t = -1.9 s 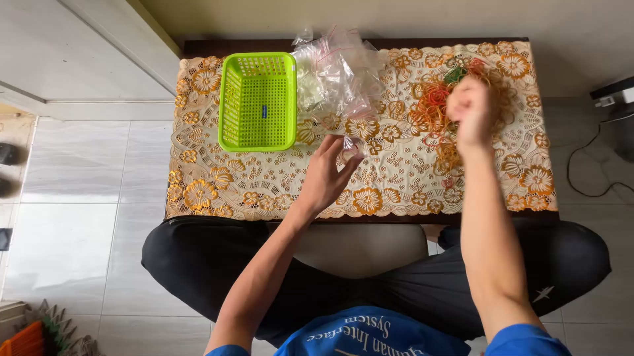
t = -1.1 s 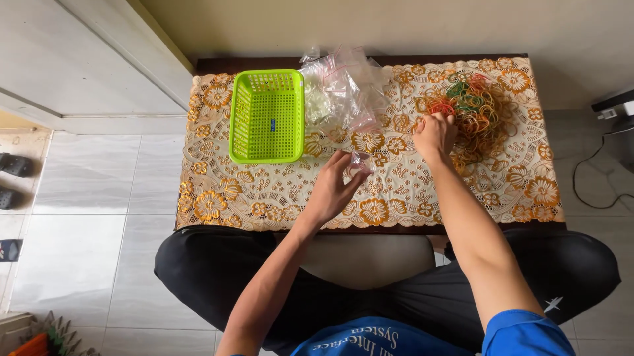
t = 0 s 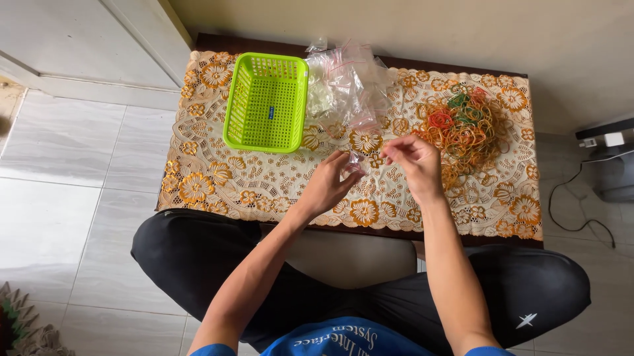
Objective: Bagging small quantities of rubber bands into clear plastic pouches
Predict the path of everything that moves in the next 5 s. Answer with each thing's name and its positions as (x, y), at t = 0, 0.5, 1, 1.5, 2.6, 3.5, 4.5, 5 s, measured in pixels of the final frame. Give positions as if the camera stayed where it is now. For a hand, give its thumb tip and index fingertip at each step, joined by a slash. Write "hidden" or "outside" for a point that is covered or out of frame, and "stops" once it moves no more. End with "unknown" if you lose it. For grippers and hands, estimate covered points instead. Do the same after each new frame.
small clear plastic pouch: (354, 165) (357, 165) (357, 163) (361, 168) (363, 154) (363, 162) (351, 172) (346, 172)
red rubber band: (384, 155) (355, 171) hidden hidden (363, 168) hidden (350, 181) hidden
left hand: (361, 177)/(352, 173) (356, 179)/(356, 171) (358, 178)/(356, 168) (360, 181)/(359, 169) (371, 173)/(367, 153) (365, 161)/(367, 154) (348, 158)/(354, 160) (339, 162)/(344, 157)
right hand: (387, 148)/(386, 144) (352, 173)/(355, 178) (360, 170)/(358, 167) (362, 174)/(357, 171) (378, 154)/(371, 156) (369, 162)/(364, 162) (360, 166)/(361, 177) (349, 169)/(351, 177)

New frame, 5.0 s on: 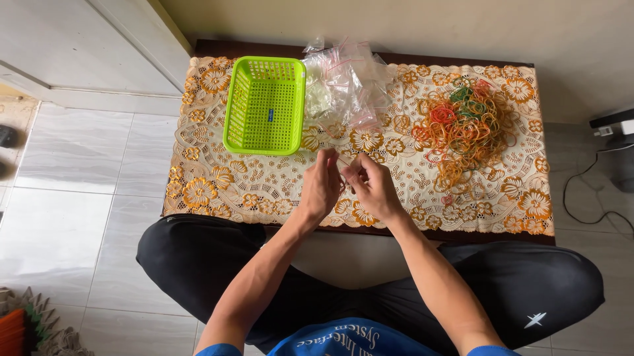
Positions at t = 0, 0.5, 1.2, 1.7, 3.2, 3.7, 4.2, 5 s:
small clear plastic pouch: (343, 172) (342, 175) (293, 136) (292, 98) stops
red rubber band: hidden hidden (296, 143) (291, 104) stops
left hand: (335, 162)/(340, 157) (338, 163)/(343, 161) (287, 110)/(288, 117) (302, 33)/(306, 46) (214, 179)/(219, 180) (233, 181)/(241, 181) (216, 194)/(227, 187) (349, 184)/(351, 181)
right hand: (345, 169)/(348, 177) (345, 170)/(342, 178) (398, 154)/(393, 155) (418, 177)/(418, 182) (396, 177)/(394, 175) (379, 173)/(378, 170) (372, 115)/(377, 123) (376, 118)/(377, 116)

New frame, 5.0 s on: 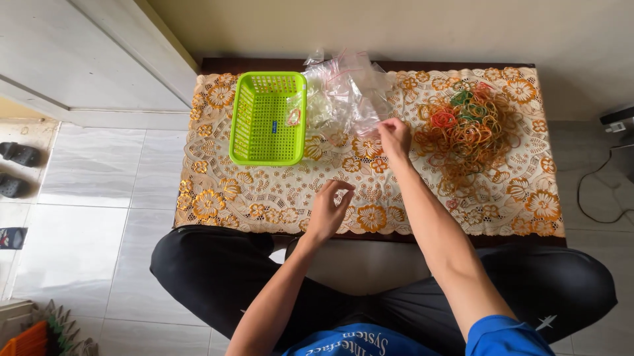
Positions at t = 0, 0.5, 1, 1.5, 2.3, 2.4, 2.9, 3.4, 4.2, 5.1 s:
small clear plastic pouch: (374, 129) (371, 172) (354, 185) (346, 184) (342, 180) (345, 177) (395, 152) (394, 149) (397, 162) (402, 159)
orange rubber band: hidden hidden hidden (423, 142) (385, 162) (375, 171) (396, 160) (394, 160) (402, 162) (407, 159)
left hand: (351, 193)/(353, 190) (366, 201)/(361, 173) (358, 192)/(356, 182) (347, 181)/(351, 176) (350, 183)/(344, 186) (355, 178)/(348, 183) (400, 160)/(402, 158) (393, 162)/(395, 158) (405, 178)/(405, 146) (405, 173)/(404, 144)
right hand: (377, 127)/(378, 125) (371, 172)/(372, 169) (361, 187)/(358, 182) (423, 153)/(425, 143) (393, 163)/(387, 161) (384, 170)/(376, 172) (399, 166)/(400, 158) (393, 161)/(395, 162) (405, 163)/(403, 156) (410, 159)/(411, 155)

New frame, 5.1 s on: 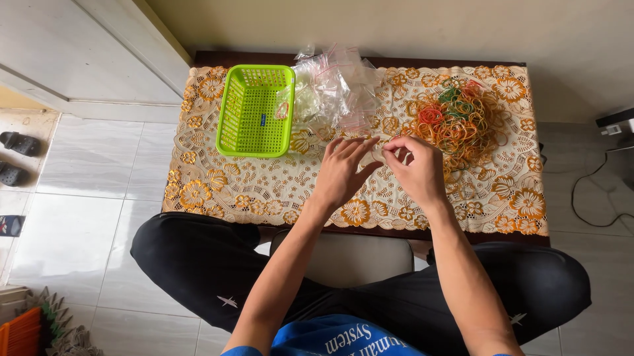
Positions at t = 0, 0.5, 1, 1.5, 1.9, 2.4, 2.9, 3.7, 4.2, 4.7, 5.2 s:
small clear plastic pouch: (377, 152) (377, 150) (380, 160) (370, 158) (379, 153) (380, 155) (380, 155) (373, 145) (364, 154) (366, 158) (380, 161)
left hand: (380, 166)/(379, 137) (377, 163)/(375, 135) (373, 169)/(385, 142) (372, 167)/(380, 143) (380, 160)/(382, 142) (380, 160)/(390, 134) (374, 165)/(384, 142) (369, 152)/(373, 132) (363, 164)/(366, 142) (370, 166)/(371, 147) (388, 171)/(388, 149)
right hand: (386, 153)/(386, 149) (388, 155)/(381, 151) (370, 168)/(377, 174) (370, 166)/(372, 163) (392, 152)/(388, 143) (370, 164)/(377, 163) (373, 161)/(375, 159) (388, 154)/(382, 147) (467, 145)/(473, 142) (475, 132)/(476, 129) (467, 132)/(470, 127)

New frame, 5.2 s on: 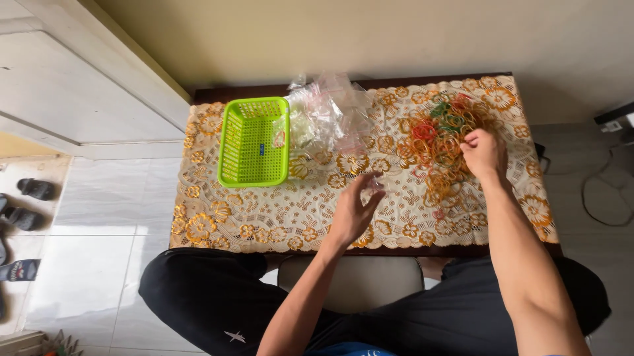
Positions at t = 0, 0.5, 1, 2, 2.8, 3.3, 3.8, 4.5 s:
small clear plastic pouch: (374, 185) (369, 189) (378, 190) (385, 171) (376, 174) (379, 175) (378, 177) (382, 182)
orange rubber band: hidden (445, 139) (450, 140) (391, 170) (384, 173) (385, 176) hidden hidden
left hand: (383, 194)/(381, 173) (377, 198)/(376, 178) (381, 199)/(380, 180) (396, 177)/(391, 163) (386, 176)/(379, 164) (390, 181)/(383, 171) (385, 182)/(385, 165) (382, 188)/(387, 174)
right hand: (462, 146)/(464, 140) (447, 151)/(446, 144) (450, 141)/(453, 140) (402, 173)/(396, 171) (387, 177)/(384, 170) (392, 178)/(389, 175) (382, 181)/(385, 176) (378, 185)/(381, 186)

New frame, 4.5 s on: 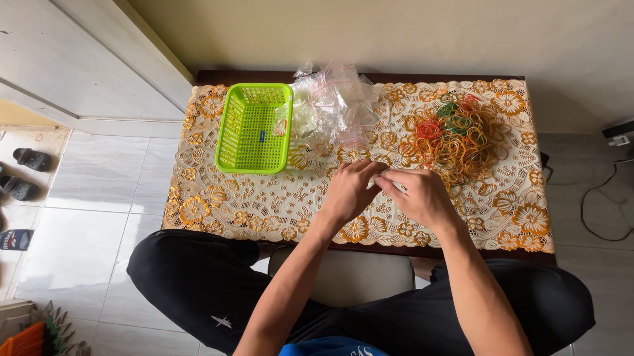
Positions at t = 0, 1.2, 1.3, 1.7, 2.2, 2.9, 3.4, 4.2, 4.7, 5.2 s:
small clear plastic pouch: (379, 178) (379, 178) (380, 173) (378, 164) (375, 166) (322, 164) (318, 143) (332, 143) (339, 147) (339, 153)
orange rubber band: hidden hidden hidden hidden hidden hidden hidden (431, 140) (391, 138) (389, 146)
left hand: (379, 184)/(386, 170) (391, 191)/(390, 164) (393, 192)/(387, 162) (386, 185)/(376, 154) (383, 185)/(370, 155) (322, 172)/(313, 168) (320, 148)/(317, 142) (334, 149)/(333, 139) (337, 155)/(335, 141) (343, 161)/(332, 155)
right hand: (375, 180)/(378, 182) (386, 182)/(380, 175) (393, 175)/(387, 169) (395, 167)/(388, 166) (391, 170)/(386, 164) (385, 175)/(377, 169) (422, 154)/(422, 149) (431, 139)/(431, 134) (397, 134)/(395, 130) (391, 150)/(389, 146)

